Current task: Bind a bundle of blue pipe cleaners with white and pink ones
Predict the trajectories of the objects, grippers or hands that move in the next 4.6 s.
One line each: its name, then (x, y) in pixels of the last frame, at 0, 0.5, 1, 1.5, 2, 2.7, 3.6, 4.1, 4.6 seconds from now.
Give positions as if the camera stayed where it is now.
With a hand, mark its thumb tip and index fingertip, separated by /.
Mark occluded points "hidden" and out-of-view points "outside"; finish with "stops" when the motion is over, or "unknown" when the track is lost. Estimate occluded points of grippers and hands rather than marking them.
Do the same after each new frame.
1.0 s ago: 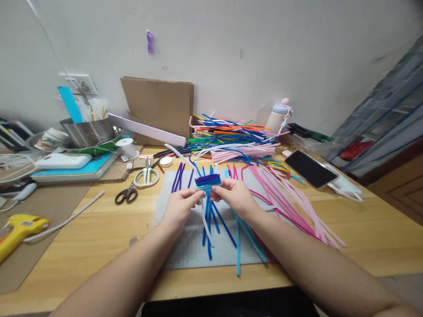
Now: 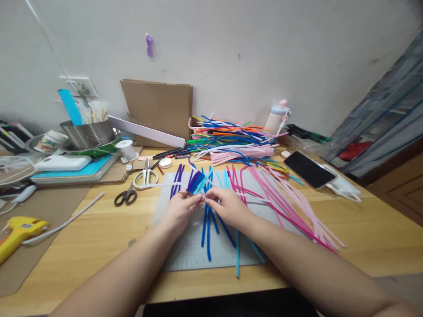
blue pipe cleaner bundle with white stems: (198, 183) (197, 183) (199, 184) (205, 190) (200, 214) (201, 219) stops
left hand: (204, 195)/(198, 195) (201, 193)/(195, 192) (204, 195)/(195, 196) (216, 231)/(214, 238) (205, 208)/(205, 202) (208, 212)/(209, 210) (206, 209)/(204, 210) stops
right hand: (206, 200)/(204, 200) (209, 199)/(206, 201) (215, 188)/(216, 187) (214, 187)/(215, 192) (208, 204)/(208, 206) (206, 205)/(211, 206) (207, 206)/(208, 205) (211, 209)/(207, 208) (211, 208)/(204, 207)

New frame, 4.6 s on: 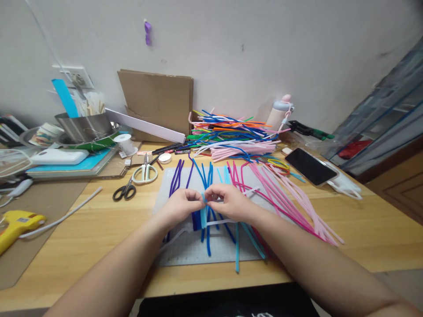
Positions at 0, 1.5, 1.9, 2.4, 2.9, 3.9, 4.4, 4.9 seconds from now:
blue pipe cleaner bundle with white stems: (199, 216) (202, 218) (200, 219) (200, 211) (201, 204) (201, 205) (200, 204) (201, 214)
right hand: (211, 204)/(204, 203) (209, 209)/(214, 210) (210, 211)/(212, 212) (209, 202)/(211, 208) (208, 196)/(210, 199) stops

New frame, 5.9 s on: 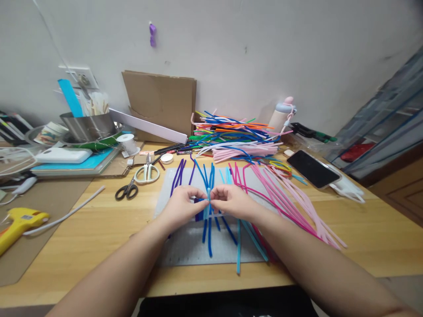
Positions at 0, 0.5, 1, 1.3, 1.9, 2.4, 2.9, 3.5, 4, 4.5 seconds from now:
blue pipe cleaner bundle with white stems: (202, 211) (203, 218) (203, 218) (203, 220) (204, 224) (202, 223) (201, 223) (200, 225) (198, 221) (201, 214)
left hand: (207, 201)/(206, 203) (210, 203)/(208, 206) (211, 205)/(210, 207) (211, 208)/(210, 210) (212, 210)/(211, 214) (212, 210)/(210, 213) (211, 208)/(207, 210) (213, 210)/(208, 212) (210, 208)/(207, 208) (207, 203)/(209, 203)
right hand: (211, 204)/(211, 203) (211, 206)/(211, 203) (212, 202)/(212, 206) (212, 206)/(213, 210) (210, 208)/(213, 212) (209, 212)/(214, 215) (210, 214)/(212, 216) (212, 216)/(214, 217) (210, 212)/(214, 215) (234, 178)/(233, 180)

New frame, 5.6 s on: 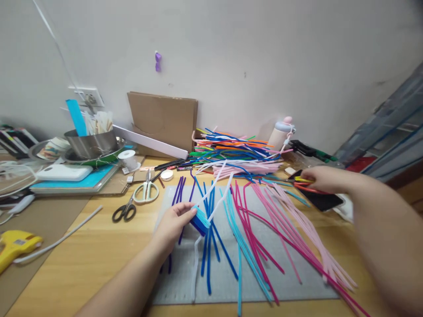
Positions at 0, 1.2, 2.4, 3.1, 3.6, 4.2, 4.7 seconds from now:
blue pipe cleaner bundle with white stems: (200, 221) (200, 233) (206, 232) (205, 229) (201, 222) (212, 229) (214, 231)
scissors with yellow and red handles: (299, 183) (234, 218) (220, 215) (216, 217) (247, 192) (254, 201) (254, 201)
left hand: (198, 210)/(198, 209) (200, 217)/(202, 213) (203, 219)/(202, 214) (201, 218)/(202, 216) (196, 211)/(196, 208) (205, 218)/(204, 224) (207, 224)/(205, 226)
right hand: (299, 171)/(306, 175) (237, 227)/(238, 214) (227, 226)/(226, 213) (218, 224)/(222, 217) (245, 195)/(253, 200) (215, 224)/(220, 236) (216, 227)/(218, 237)

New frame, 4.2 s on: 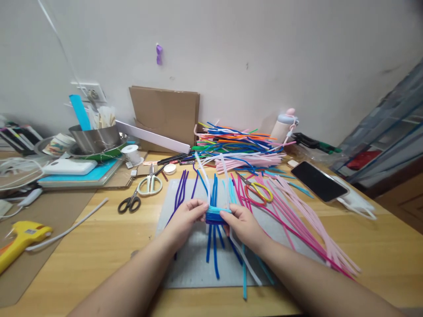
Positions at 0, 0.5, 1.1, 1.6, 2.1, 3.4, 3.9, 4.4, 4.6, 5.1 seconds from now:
blue pipe cleaner bundle with white stems: (216, 216) (219, 219) (216, 217) (218, 205) (208, 209) (198, 201) stops
scissors with yellow and red handles: (254, 188) (254, 188) (254, 188) (254, 188) (254, 188) (254, 188) (254, 188) (259, 180) (279, 180) (281, 187)
long hot pink pipe cleaner: (299, 236) (299, 236) (299, 236) (299, 236) (299, 236) (299, 236) (299, 236) (299, 236) (299, 236) (264, 204)
left hand: (209, 205)/(208, 211) (212, 211)/(209, 213) (212, 209)/(208, 211) (211, 203)/(212, 196) (216, 211)/(219, 211) (207, 202)/(207, 199) (210, 205)/(211, 204) (212, 206)/(212, 205) (211, 206)/(211, 205) (211, 205)/(210, 202)
right hand: (220, 211)/(225, 223) (220, 214)/(223, 224) (219, 211)/(214, 214) (227, 203)/(223, 202) (218, 217)/(219, 215) unknown

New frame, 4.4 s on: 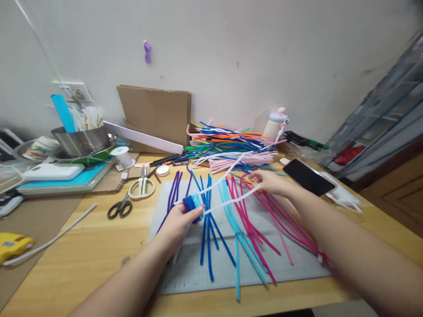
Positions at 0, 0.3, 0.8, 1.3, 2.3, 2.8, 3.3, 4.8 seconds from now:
blue pipe cleaner bundle with white stems: (194, 206) (193, 206) (192, 205) (184, 202) (198, 217) (191, 209) (204, 222) (204, 228)
scissors with yellow and red handles: (251, 180) (271, 179) (272, 187) stops
long hot pink pipe cleaner: (294, 231) (294, 231) (256, 204) hidden (196, 217) (230, 177) (196, 216) (201, 219)
left hand: (205, 208)/(205, 207) (204, 207)/(205, 206) (204, 207)/(203, 204) (191, 196)/(192, 192) (198, 205)/(199, 200) (189, 195)/(191, 197) (201, 206)/(202, 206) (205, 212)/(204, 213)
right hand: (250, 184)/(249, 180) (272, 182)/(268, 177) (250, 200)/(253, 203) (214, 207)/(209, 204) (208, 213)/(203, 211) (238, 179)/(236, 175) (205, 210)/(207, 214) (205, 217)/(206, 218)

